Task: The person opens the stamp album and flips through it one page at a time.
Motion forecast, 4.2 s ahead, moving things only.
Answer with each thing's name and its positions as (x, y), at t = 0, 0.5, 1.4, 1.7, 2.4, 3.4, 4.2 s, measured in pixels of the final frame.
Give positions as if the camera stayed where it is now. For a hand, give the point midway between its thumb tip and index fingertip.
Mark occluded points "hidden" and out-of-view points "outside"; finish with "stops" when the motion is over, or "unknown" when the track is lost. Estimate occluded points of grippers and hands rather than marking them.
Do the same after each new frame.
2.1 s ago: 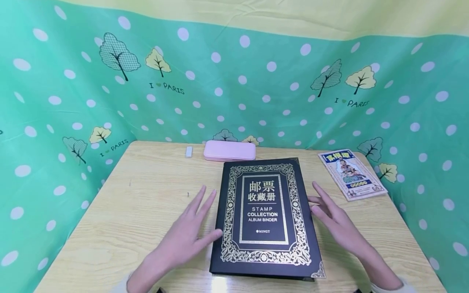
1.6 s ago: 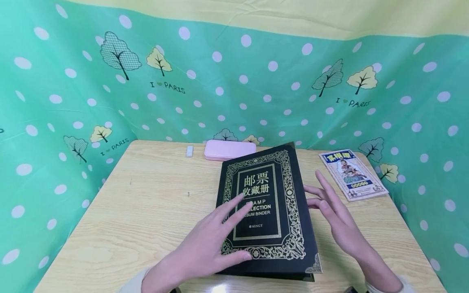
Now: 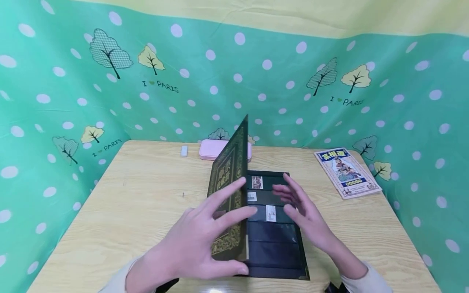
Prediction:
black stamp album: (245, 213) (238, 216) (209, 213) (207, 214) (208, 217) stops
left hand: (253, 240) (187, 227) (89, 196) (86, 202) (124, 209) (191, 216) (194, 223)
right hand: (284, 188) (279, 212) (280, 219) unknown

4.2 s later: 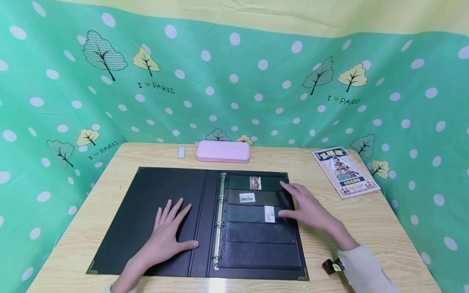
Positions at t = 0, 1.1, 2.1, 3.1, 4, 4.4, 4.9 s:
left hand: (192, 225) (192, 225) (192, 225) (191, 226) (195, 221) (210, 218) (221, 215)
right hand: (278, 198) (277, 191) (276, 193) (284, 192) (291, 206) (286, 206) (272, 212)

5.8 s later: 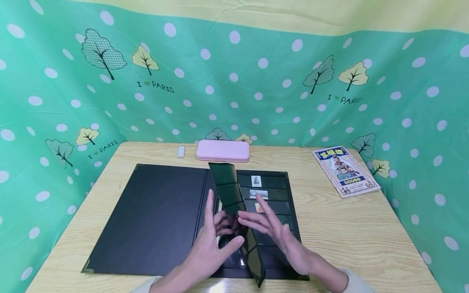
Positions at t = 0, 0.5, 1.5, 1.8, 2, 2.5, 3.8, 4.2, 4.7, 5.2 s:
left hand: (223, 213) (217, 212) (175, 197) (166, 194) (163, 193) (162, 189) (140, 201) (149, 206) (157, 213) (167, 217)
right hand: (269, 207) (280, 203) (283, 196) (279, 206) (276, 215) stops

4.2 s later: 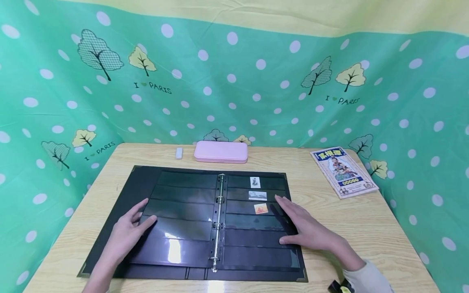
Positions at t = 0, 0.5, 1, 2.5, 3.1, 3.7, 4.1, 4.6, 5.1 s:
left hand: (146, 208) (155, 215) (165, 219) stops
right hand: (274, 218) (274, 218) (274, 217) (277, 192) (275, 193) (275, 192) (280, 188) (283, 192) (288, 199)

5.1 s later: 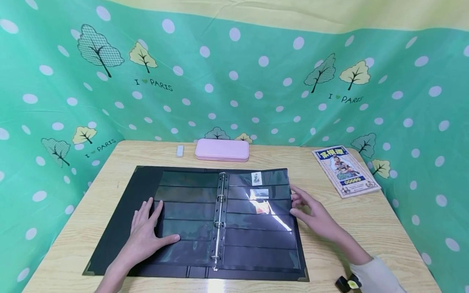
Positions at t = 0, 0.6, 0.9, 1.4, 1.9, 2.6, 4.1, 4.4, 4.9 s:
left hand: (166, 219) (166, 221) (171, 222) (200, 219) (210, 212) (215, 216) (178, 201) (165, 195) (160, 192)
right hand: (289, 198) (292, 207) (291, 207) (277, 216) (273, 210) (268, 209) (278, 201) (277, 208) (274, 221)

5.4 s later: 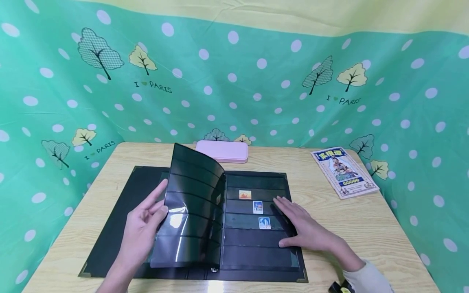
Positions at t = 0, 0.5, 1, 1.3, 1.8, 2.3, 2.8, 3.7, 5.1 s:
left hand: (162, 193) (149, 186) (138, 190) (137, 196) (139, 203) (149, 209) (152, 214) unknown

